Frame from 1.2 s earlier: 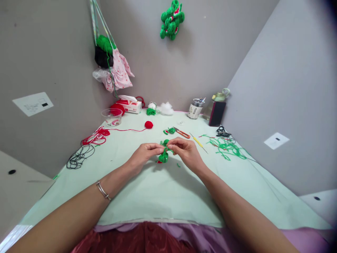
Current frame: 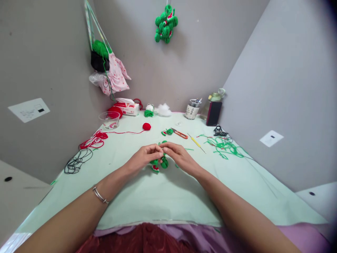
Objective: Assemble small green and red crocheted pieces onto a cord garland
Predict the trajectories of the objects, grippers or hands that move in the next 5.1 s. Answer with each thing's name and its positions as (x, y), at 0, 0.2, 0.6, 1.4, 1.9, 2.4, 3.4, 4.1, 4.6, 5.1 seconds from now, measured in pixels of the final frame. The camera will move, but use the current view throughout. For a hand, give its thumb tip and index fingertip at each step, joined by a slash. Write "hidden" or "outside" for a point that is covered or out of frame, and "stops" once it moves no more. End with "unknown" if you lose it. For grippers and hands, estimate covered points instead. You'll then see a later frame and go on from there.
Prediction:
green and red crocheted piece with yarn tail: (160, 163) (160, 163) (160, 165) (162, 168) (162, 169) (160, 171) (159, 151) (163, 155) (161, 155) (159, 152)
left hand: (164, 153)/(162, 156) (162, 152)/(162, 152) (165, 156)/(163, 151) (167, 160)/(165, 158) (167, 158)/(167, 163) (164, 161)/(163, 166) (164, 154)/(162, 150) (161, 148)/(161, 147) (160, 146)/(160, 144) (159, 144)/(157, 144)
right hand: (163, 148)/(159, 149) (163, 148)/(160, 152) (161, 153)/(160, 155) (171, 140)/(173, 144) (169, 142)/(170, 146) (170, 141)/(171, 145) (178, 135)/(176, 137) (174, 137)/(175, 139) (172, 139)/(173, 140) (169, 143)/(170, 144)

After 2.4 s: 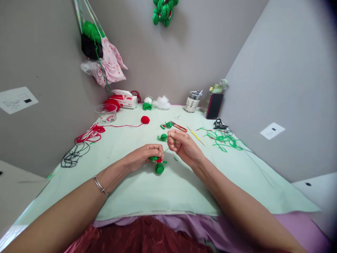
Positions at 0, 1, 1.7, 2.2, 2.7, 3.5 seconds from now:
green and red crocheted piece with yarn tail: (158, 164) (157, 145) (161, 149) (160, 148) stops
left hand: (163, 155)/(161, 159) (163, 148)/(161, 143) (160, 141)/(160, 141) (159, 140)/(159, 138) (158, 137)/(156, 137) (161, 141)/(157, 141)
right hand: (169, 134)/(170, 138) (177, 127)/(175, 130) (173, 129)/(174, 132) (171, 132)/(172, 133) (168, 135)/(169, 137) (161, 143)/(163, 147)

